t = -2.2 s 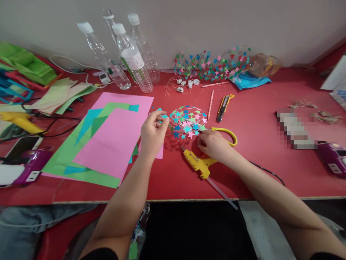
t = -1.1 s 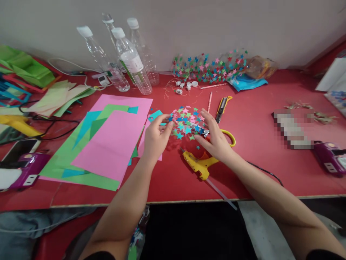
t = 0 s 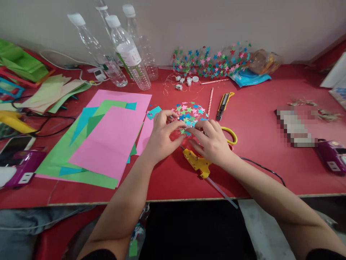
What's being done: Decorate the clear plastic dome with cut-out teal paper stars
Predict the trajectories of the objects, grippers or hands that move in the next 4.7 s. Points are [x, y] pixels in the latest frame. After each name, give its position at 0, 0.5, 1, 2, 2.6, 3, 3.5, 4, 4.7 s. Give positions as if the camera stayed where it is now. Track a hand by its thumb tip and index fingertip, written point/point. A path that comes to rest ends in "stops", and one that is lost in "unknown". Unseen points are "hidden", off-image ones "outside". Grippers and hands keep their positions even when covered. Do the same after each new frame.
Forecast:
scissors with yellow and red handles: [230, 134] [230, 134] [230, 134] [230, 134] [230, 134] [230, 134] [230, 134] [214, 141] [217, 141]
left hand: [183, 133]/[186, 127] [182, 133]/[184, 128] [170, 124]/[174, 121] [169, 122]/[174, 123] [173, 124]/[178, 125] stops
right hand: [191, 138]/[186, 131] [203, 134]/[200, 137] [200, 145]/[202, 144] [200, 145]/[201, 145] [202, 145]/[202, 147] [202, 146]/[201, 146] [203, 142]/[200, 143] [206, 132]/[209, 127] [200, 120]/[198, 120]

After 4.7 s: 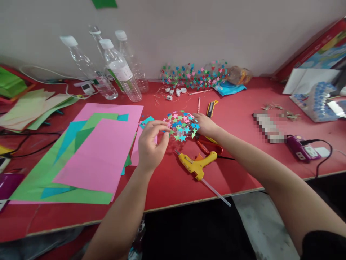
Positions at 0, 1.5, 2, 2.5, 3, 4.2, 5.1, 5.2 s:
small teal paper star: hidden hidden hidden [191, 145] [192, 148] [168, 125] [175, 132] [175, 131]
yellow hot glue gun: [195, 166] [195, 166] [195, 166] [195, 166] [195, 166] [209, 129] [207, 140] [207, 140]
scissors with yellow and red handles: [208, 144] [209, 141] [209, 142] [208, 132] stops
left hand: [167, 132]/[171, 132] [194, 156]/[198, 158] [195, 155]/[198, 158] [191, 148]/[191, 150] [190, 150]/[189, 151] [168, 126]/[167, 126] [173, 133]/[174, 137] [173, 133]/[174, 136]
right hand: [190, 126]/[189, 126] [200, 127]/[200, 128] [202, 126]/[202, 129] [193, 145]/[193, 146] [194, 148]/[194, 151] [203, 140]/[204, 137] [200, 149]/[194, 145] [200, 149]/[194, 144]

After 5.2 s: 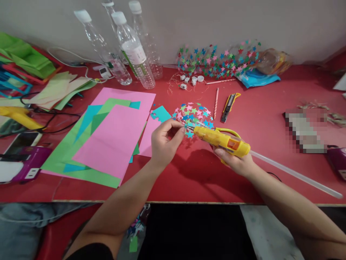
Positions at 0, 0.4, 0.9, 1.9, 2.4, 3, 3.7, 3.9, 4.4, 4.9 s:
small teal paper star: [185, 126] [184, 124] [186, 126] [185, 126] [186, 126] [186, 126] [187, 129] [195, 138] [203, 147] [204, 138]
yellow hot glue gun: [223, 142] [223, 139] [221, 141] [223, 141] [223, 141] [222, 143] [195, 161] [197, 159] stops
left hand: [184, 128]/[184, 132] [182, 127]/[182, 131] [183, 129]/[185, 132] [183, 129]/[184, 132] [183, 129]/[185, 132] [183, 129]/[186, 132] [184, 130]/[184, 130] [194, 140]/[192, 139] [204, 146]/[200, 148] [195, 136]/[195, 131]
right hand: [213, 151]/[206, 143] [214, 150]/[207, 142] [212, 150]/[208, 145] [213, 150]/[206, 148] [213, 151]/[206, 146] [211, 150]/[215, 153] [208, 163]/[195, 156] [205, 159]/[200, 155] [208, 150]/[207, 151] [209, 139]/[208, 142]

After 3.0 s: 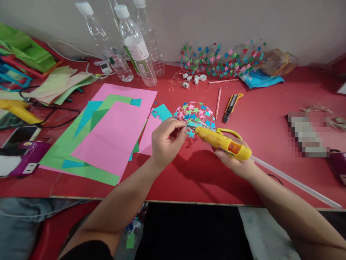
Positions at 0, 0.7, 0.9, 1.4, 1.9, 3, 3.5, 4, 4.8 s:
small teal paper star: [188, 125] [189, 129] [197, 137] [205, 147] [206, 138] [201, 138] stops
yellow hot glue gun: [224, 144] [195, 161] [198, 159] stops
left hand: [185, 128]/[188, 131] [186, 129]/[186, 129] [196, 139]/[194, 139] [206, 146]/[202, 148] [197, 136]/[197, 131] [195, 139]/[199, 137] [195, 140]/[200, 137] stops
right hand: [213, 151]/[216, 153] [208, 163]/[196, 156] [206, 159]/[201, 155] [210, 150]/[208, 151] [211, 140]/[210, 142] [206, 140]/[203, 143] stops

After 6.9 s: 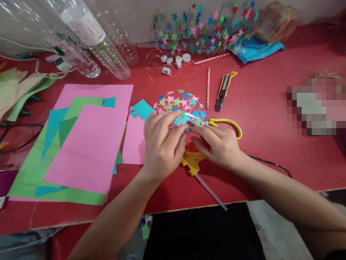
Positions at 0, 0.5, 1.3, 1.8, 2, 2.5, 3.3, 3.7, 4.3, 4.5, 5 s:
clear plastic dome covered with paper stars: [180, 111] [179, 112] [179, 115] [179, 113] [179, 113] [175, 106] [173, 106] [179, 101] [181, 100] stops
yellow hot glue gun: [192, 161] [192, 161] [192, 161] [192, 161] [192, 161] [192, 161] [192, 161] [192, 161] [193, 161] [206, 153] [238, 141]
scissors with yellow and red handles: [220, 123] [220, 123] [220, 123] [220, 123] [220, 123] [220, 123] [212, 128] [228, 110] [239, 104] stops
small teal paper scrap with cut edge: [142, 110] [142, 110] [142, 110] [142, 110] [142, 110] [142, 110] [142, 110] [142, 110] [142, 110] [144, 108] [151, 113]
left hand: [184, 135]/[191, 127] [181, 134]/[190, 126] [148, 113]/[147, 116] [149, 112]/[147, 120] [145, 109]/[146, 128] [155, 110]/[150, 113] [159, 113]/[154, 102] [169, 110]/[161, 100] [145, 105]/[140, 98] [146, 111]/[139, 105] [154, 117]/[148, 104]
right hand: [194, 136]/[188, 130] [195, 133]/[191, 129] [211, 125]/[206, 119] [200, 118]/[206, 109] [192, 114]/[200, 103] [190, 98]/[194, 85] [213, 131]/[207, 122] [232, 111]/[222, 106] [205, 153]/[195, 149] [218, 144]/[206, 141] [245, 130]/[228, 127]

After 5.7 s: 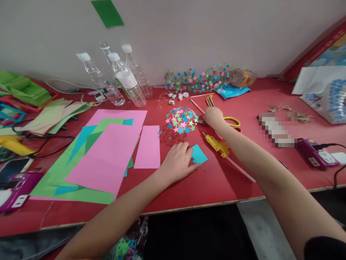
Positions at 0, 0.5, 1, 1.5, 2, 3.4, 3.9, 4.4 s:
pink patterned pencil: [198, 107] [214, 141] [209, 152] [207, 150] [207, 149] [209, 142] stops
small teal paper scrap with cut edge: [198, 155] [190, 153] [189, 154] [191, 158] [189, 156] stops
left hand: [201, 165]/[192, 154] [187, 156]/[188, 155] [183, 159]/[186, 156] [190, 170]/[191, 162] [186, 162]/[185, 153] [185, 165]/[187, 159] stops
right hand: [204, 115]/[204, 115] [196, 141]/[197, 141] [191, 149]/[193, 148] [190, 150]/[191, 150] [190, 147]/[191, 148] [194, 151]/[196, 152] stops

